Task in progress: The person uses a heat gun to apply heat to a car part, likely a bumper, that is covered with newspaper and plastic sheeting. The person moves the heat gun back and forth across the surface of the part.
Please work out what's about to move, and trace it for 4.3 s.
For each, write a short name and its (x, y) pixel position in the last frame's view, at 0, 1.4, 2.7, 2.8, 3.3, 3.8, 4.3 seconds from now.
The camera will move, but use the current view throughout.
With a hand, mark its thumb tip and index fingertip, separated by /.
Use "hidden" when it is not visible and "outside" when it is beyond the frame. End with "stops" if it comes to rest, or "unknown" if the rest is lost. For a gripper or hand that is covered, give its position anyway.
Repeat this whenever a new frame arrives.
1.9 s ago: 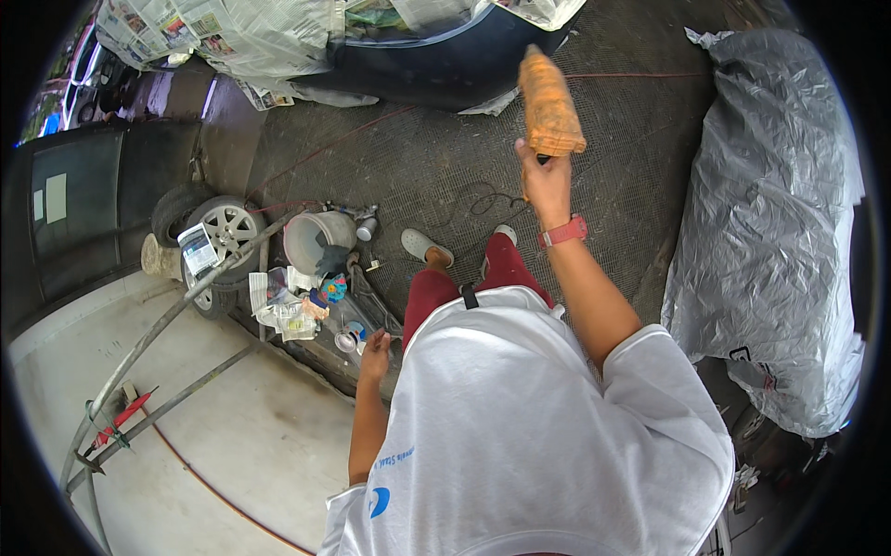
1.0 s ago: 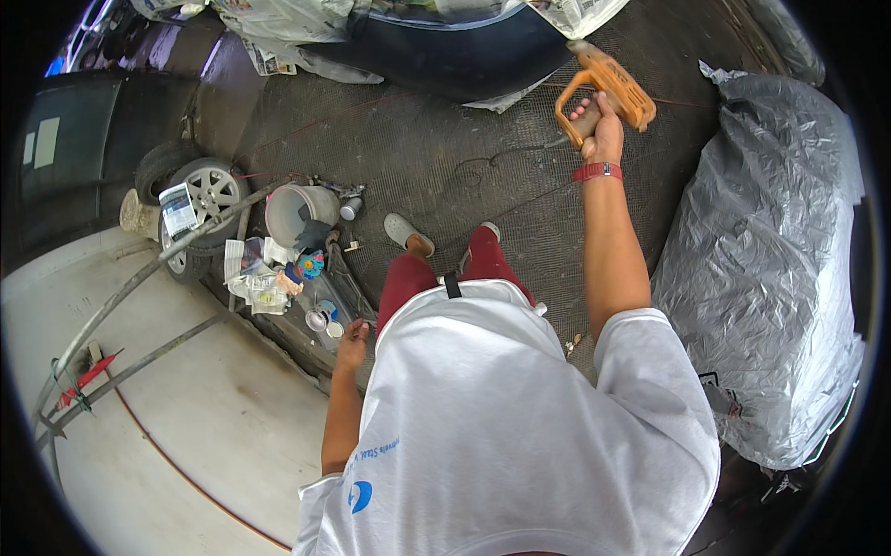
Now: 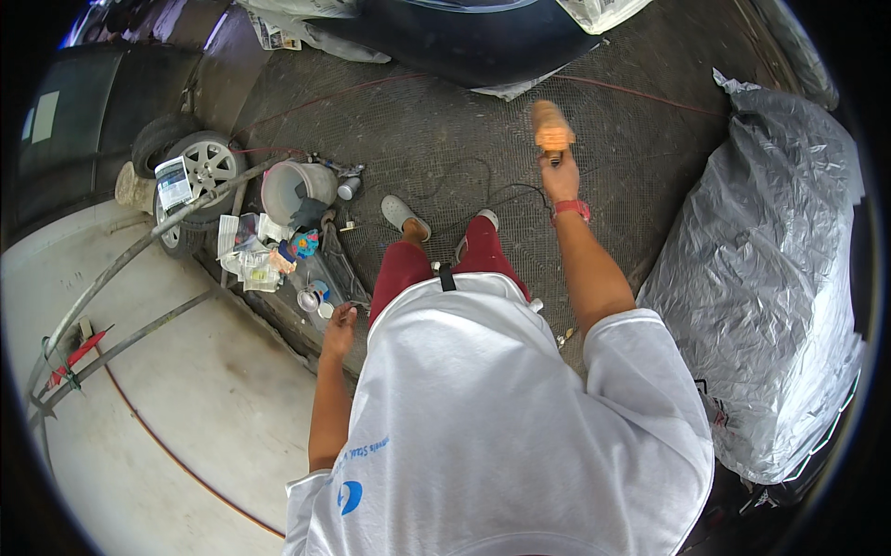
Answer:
orange heat gun: (551, 128) (539, 80) (379, 109) (348, 97) (313, 88) (407, 137) (393, 106)
left hand: (355, 308)/(349, 305) (444, 226)/(441, 198) (368, 127)/(377, 120) (346, 113)/(355, 112) (326, 93)/(325, 97) (405, 146)/(403, 151) (399, 114)/(399, 121)
right hand: (540, 158)/(556, 144) (513, 123)/(528, 106) (533, 311)/(544, 294) (531, 326)/(544, 310) (518, 367)/(533, 356) (515, 397)/(531, 386) (527, 400)/(542, 392)

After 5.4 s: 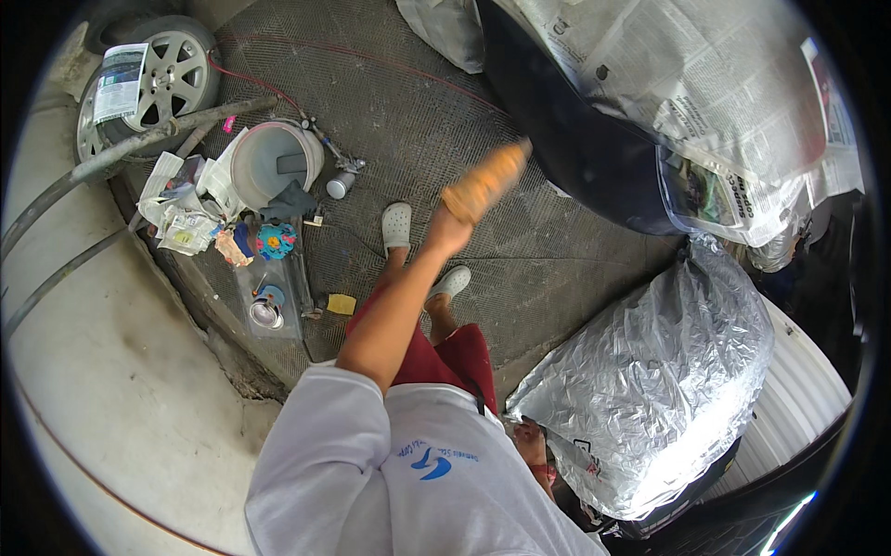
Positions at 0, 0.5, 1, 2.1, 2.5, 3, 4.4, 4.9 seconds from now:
orange heat gun: (484, 182) (468, 121) (529, 180) (649, 303) (631, 316) (569, 272) outside outside
left hand: (482, 209)/(468, 194) (477, 157)/(459, 138) (535, 222)/(515, 194) (632, 333)/(628, 314) (588, 384)/(595, 345) (323, 348)/(315, 346) (219, 118)/(225, 125) (180, 52)/(181, 65)
right hand: (513, 428)/(520, 418) (516, 411)/(522, 402) (520, 407)/(527, 399) (595, 372)/(616, 354) (594, 340)/(609, 322) (557, 307)/(574, 280) (426, 19)/outside outside

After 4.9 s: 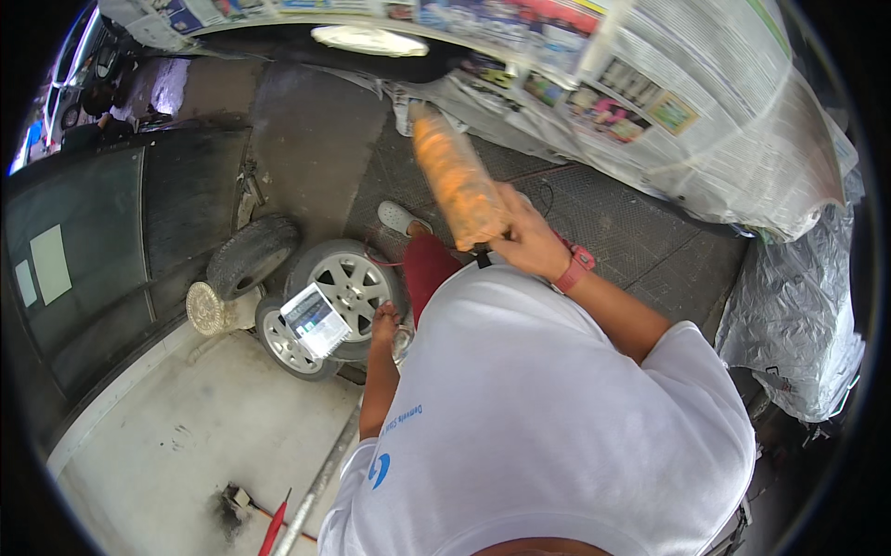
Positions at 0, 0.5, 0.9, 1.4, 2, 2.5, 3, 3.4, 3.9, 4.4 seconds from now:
orange heat gun: (457, 181) (329, 155) (397, 139) (305, 126) (293, 126) (298, 126) (328, 117) (252, 106) (356, 133) (266, 106)
left hand: (390, 299)/(391, 301) (297, 284)/(301, 284) (296, 242)/(299, 241) (243, 173)/(246, 171) (207, 154)/(209, 152) (212, 153)/(218, 147) (205, 176)/(209, 172) (201, 192)/(204, 191) (210, 184)/(215, 182) (210, 187)/(214, 185)
right hand: (492, 233)/(486, 184) (349, 191)/(352, 158) (386, 175)/(410, 155) (308, 152)/(325, 133) (276, 139)/(293, 135) (285, 137)/(295, 137) (309, 123)/(323, 122) (249, 115)/(261, 113) (335, 135)/(345, 142) (254, 119)/(264, 112)

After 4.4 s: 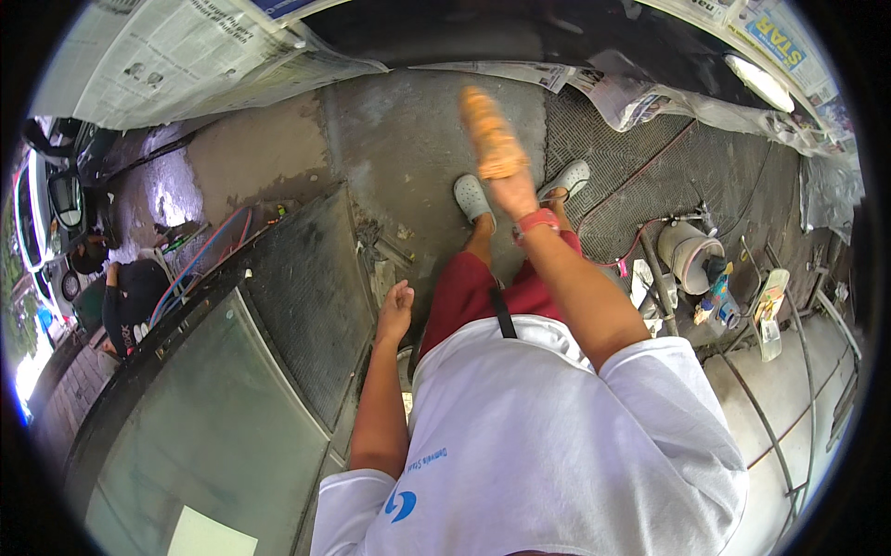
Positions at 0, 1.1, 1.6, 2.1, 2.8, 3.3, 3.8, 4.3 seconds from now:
orange heat gun: (491, 135) (650, 156) (403, 151) (714, 153) (518, 122) (529, 135) (766, 206) (707, 187)
left hand: (411, 290)/(404, 283) (411, 253)/(406, 245) (399, 277)/(393, 272) (409, 252)/(404, 245) (403, 256)/(397, 251) (403, 268)/(396, 264) (467, 236)/(457, 227) (497, 283)/(484, 275)
right hand: (484, 160)/(486, 145) (618, 184)/(625, 174) (411, 197)/(412, 161) (676, 178)/(675, 168) (507, 175)/(502, 132) (528, 177)/(529, 149) (740, 200)/(736, 200) (698, 237)/(688, 216)

